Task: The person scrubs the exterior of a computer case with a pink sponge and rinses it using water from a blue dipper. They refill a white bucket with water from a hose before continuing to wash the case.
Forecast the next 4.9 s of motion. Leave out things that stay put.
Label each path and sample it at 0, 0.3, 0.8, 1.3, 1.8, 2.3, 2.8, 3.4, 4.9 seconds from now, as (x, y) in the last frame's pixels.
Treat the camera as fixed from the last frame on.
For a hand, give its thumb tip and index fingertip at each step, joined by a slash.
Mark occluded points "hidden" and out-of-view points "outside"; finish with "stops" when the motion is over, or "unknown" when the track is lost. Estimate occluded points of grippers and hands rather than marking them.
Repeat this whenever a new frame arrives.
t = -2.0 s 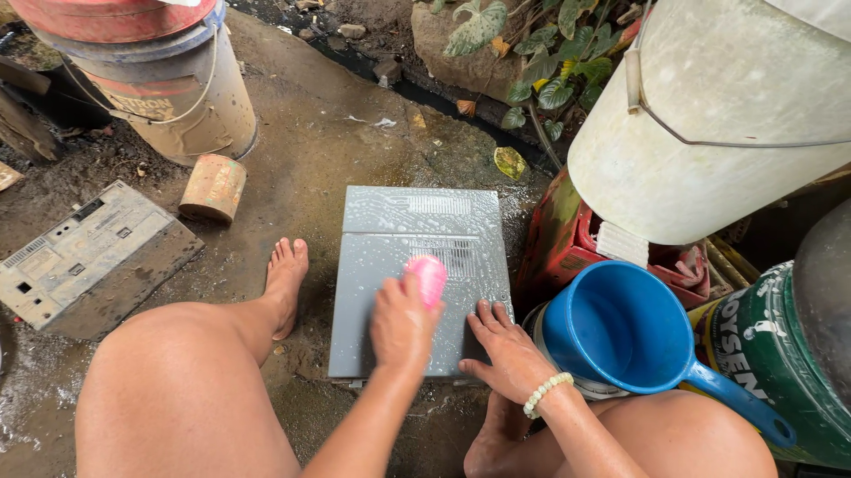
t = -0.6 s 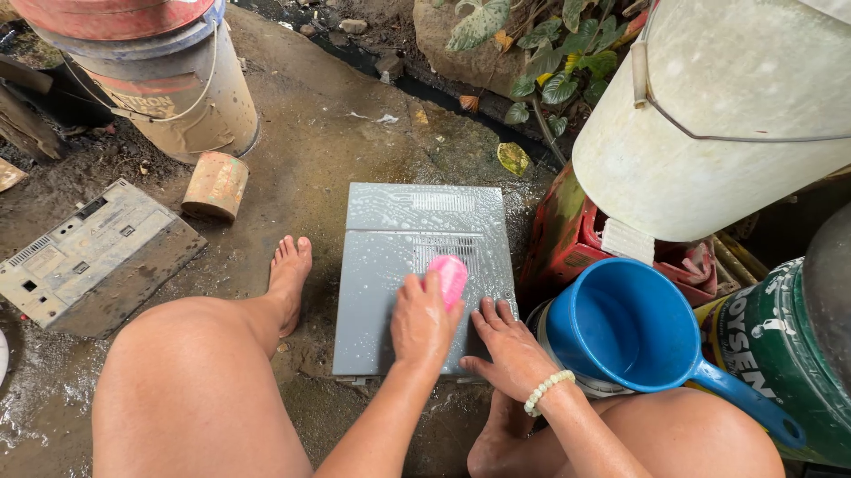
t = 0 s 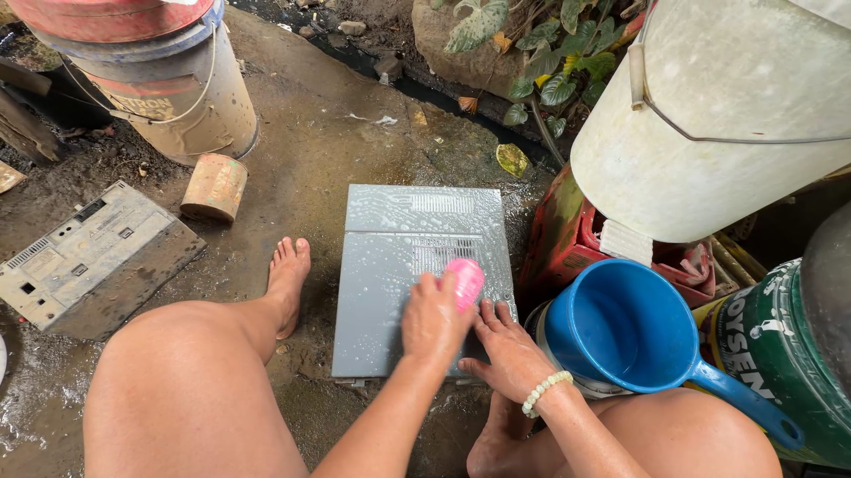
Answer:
pink scrub brush: (461, 285) (461, 283) (376, 251) (381, 267) (449, 290) (379, 282) (365, 290) (384, 294) (406, 294)
left hand: (473, 309)/(448, 278) (473, 308)/(452, 276) (397, 271)/(362, 251) (407, 295)/(371, 271) (463, 319)/(441, 287) (402, 302)/(363, 280) (397, 315)/(360, 290) (408, 315)/(369, 295) (424, 320)/(391, 295)

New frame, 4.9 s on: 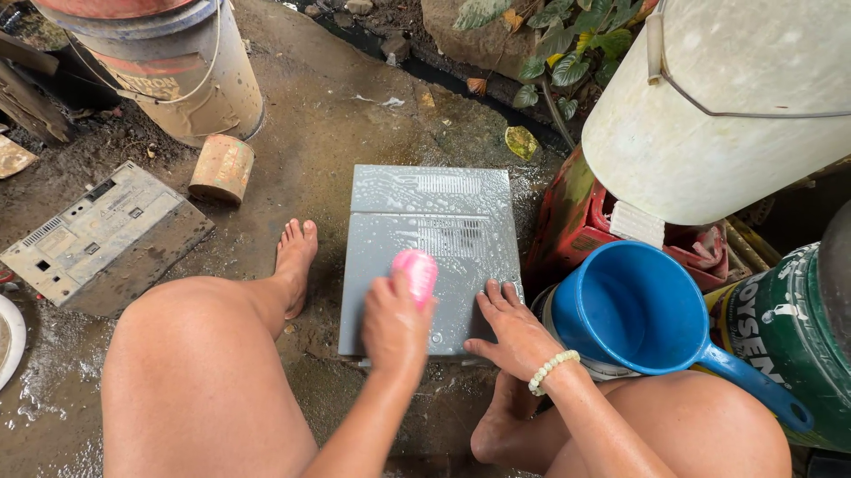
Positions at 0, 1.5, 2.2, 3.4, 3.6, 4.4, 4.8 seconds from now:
pink scrub brush: (414, 278) (448, 278) (434, 275) (452, 286) (398, 263) (434, 287) (439, 303)
left hand: (431, 304)/(398, 278) (466, 306)/(436, 275) (454, 307)/(427, 276) (467, 315)/(444, 274) (424, 295)/(396, 266) (447, 313)/(416, 289) (451, 332)/(428, 292)
right hand: (470, 347)/(485, 292) (469, 347)/(481, 292) (469, 347)/(481, 291) (469, 347)/(479, 290) (468, 346)/(480, 292) (466, 347)/(480, 291) (489, 327)/(502, 308)

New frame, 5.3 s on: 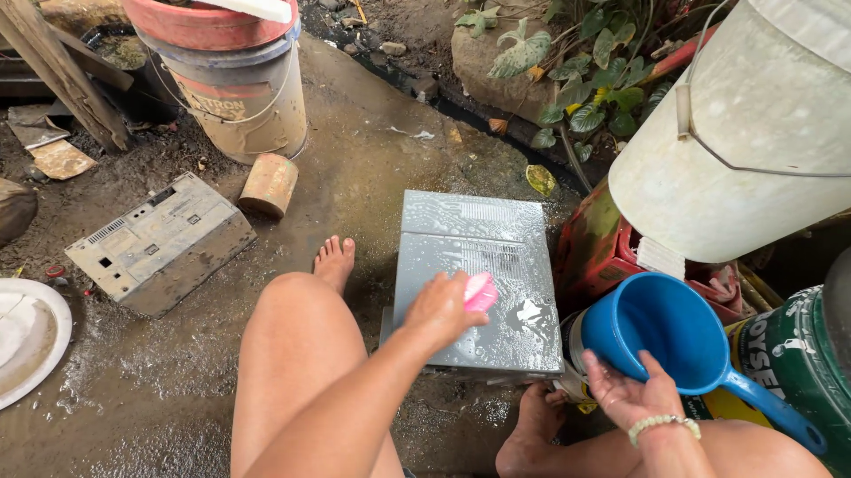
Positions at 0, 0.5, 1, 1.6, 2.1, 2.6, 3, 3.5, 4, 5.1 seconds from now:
pink scrub brush: (476, 293) (488, 308) (455, 263) (491, 271) (514, 271) (557, 264) (557, 285) (553, 264) (498, 217) (497, 257)
blue plastic dipper: (660, 335) (613, 227) (516, 197) (535, 161) (500, 140) (537, 140) (562, 132) (558, 129) (519, 132) (542, 142)
left hand: (486, 323)/(462, 286) (509, 301)/(484, 301) (467, 273)/(444, 264) (490, 291)/(476, 269) (505, 280)/(502, 259) (555, 291)/(550, 255) (541, 308)/(543, 283) (544, 287)/(545, 257) (499, 227)/(483, 206) (503, 190)/(504, 199)
right hand: (642, 353)/(604, 354) (567, 274)/(563, 274) (508, 245)/(492, 249) (545, 221)/(541, 232) (516, 195)/(516, 205) (545, 184)/(539, 190) (559, 175)/(553, 181) (555, 177)/(550, 186) (525, 175)/(520, 177) (558, 189)/(556, 188)

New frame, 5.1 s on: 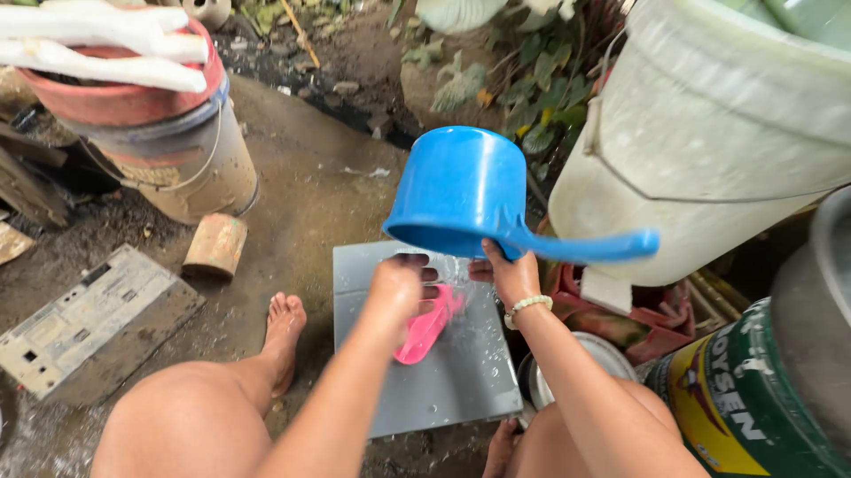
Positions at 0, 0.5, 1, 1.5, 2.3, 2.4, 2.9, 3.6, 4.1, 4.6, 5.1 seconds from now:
blue plastic dipper: (460, 194) (497, 33) outside outside (841, 9) outside (750, 142) (597, 381) (593, 342) stops
left hand: (419, 254)/(428, 259) (461, 134)/(431, 125) outside (767, 37)/(776, 20) outside outside (698, 99)/(667, 149) (524, 379)/(526, 370) outside outside (753, 57)/(723, 64)
right hand: (484, 241)/(484, 238) (598, 74)/(601, 57) outside outside outside outside outside/(772, 198) (644, 377)/(667, 403) outside (728, 4)/outside (723, 48)/outside

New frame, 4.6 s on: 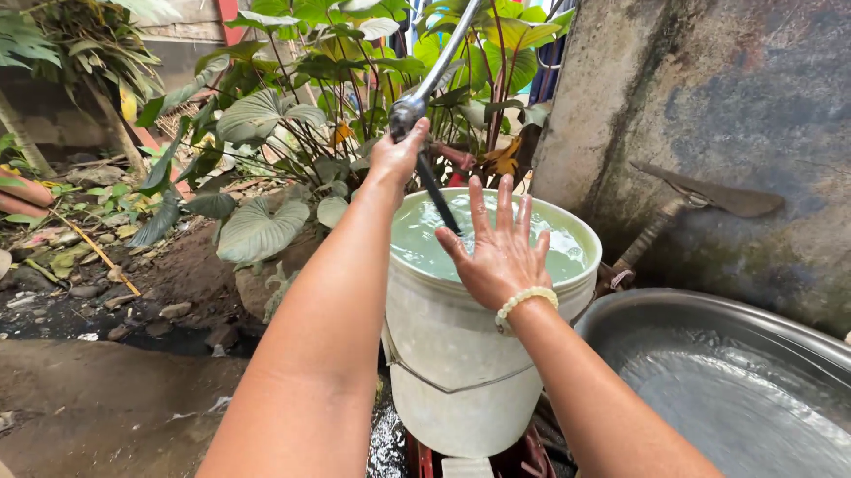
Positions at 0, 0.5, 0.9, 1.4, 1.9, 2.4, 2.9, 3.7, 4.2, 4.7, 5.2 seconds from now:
hose with black and blue nozzle: (406, 117) (477, 213) (482, 210) (449, 239) (408, 184) (382, 169) (382, 169) (538, 173) (505, 194) (509, 205) (477, 186)
left hand: (421, 126)/(401, 140) (485, 241)/(472, 241) (471, 181)/(453, 175) (470, 220)/(455, 221) (439, 246)/(423, 221) (458, 430)/(445, 388) (402, 226)/(370, 200) (568, 178)/(535, 187) (521, 211)/(490, 215) (528, 225)/(491, 220) (502, 216)/(483, 209)
right hand: (436, 235)/(473, 182) (451, 258)/(497, 165) (447, 250)/(479, 201) (432, 273)/(433, 248) (427, 282)/(448, 211) (457, 425)/(442, 337) (460, 282)/(476, 221) (500, 263)/(579, 201) (533, 290)/(543, 254) (515, 305)/(544, 290) (508, 306)/(544, 292)

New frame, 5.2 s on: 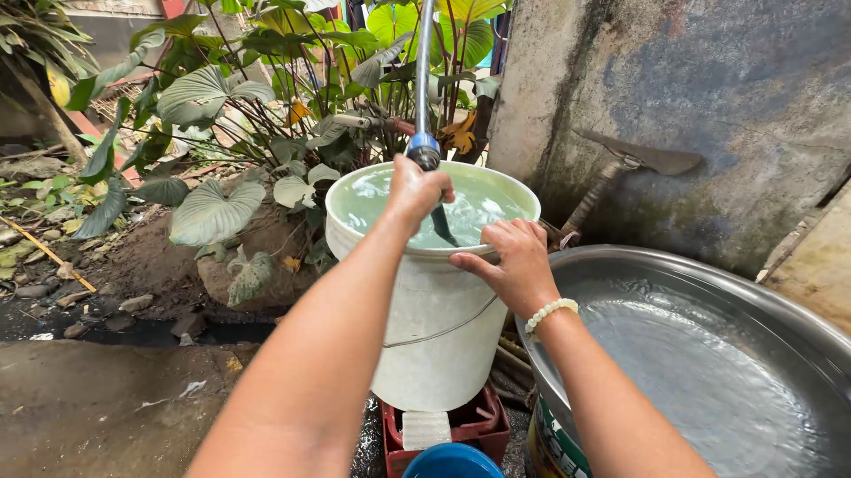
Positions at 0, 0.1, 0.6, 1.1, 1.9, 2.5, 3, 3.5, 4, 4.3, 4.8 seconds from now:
pink scrub brush: outside outside outside outside outside outside outside outside outside (357, 465) (458, 412)
blue plastic dipper: (452, 463) (452, 463) (452, 463) (452, 463) (452, 463) (452, 463) outside outside outside stops
hose with black and blue nozzle: (424, 151) (426, 135) (423, 151) (394, 142) (376, 144) (376, 144) hidden hidden hidden hidden hidden
left hand: (451, 180)/(435, 175) (446, 162)/(421, 151) (449, 178)/(416, 158) (419, 131)/(379, 148) (380, 201)/(347, 185) outside outside outside/(382, 474) outside (370, 474)/(338, 445) (450, 431)/(447, 389)
right hand: (452, 261)/(487, 247) (453, 262)/(489, 251) (454, 264)/(490, 255) (456, 263)/(489, 255) (468, 269)/(488, 251) outside/(424, 430) (449, 471)/(466, 474) (486, 443)/(486, 420) (488, 446)/(504, 433) (464, 435)/(464, 398) (477, 416)/(481, 376)

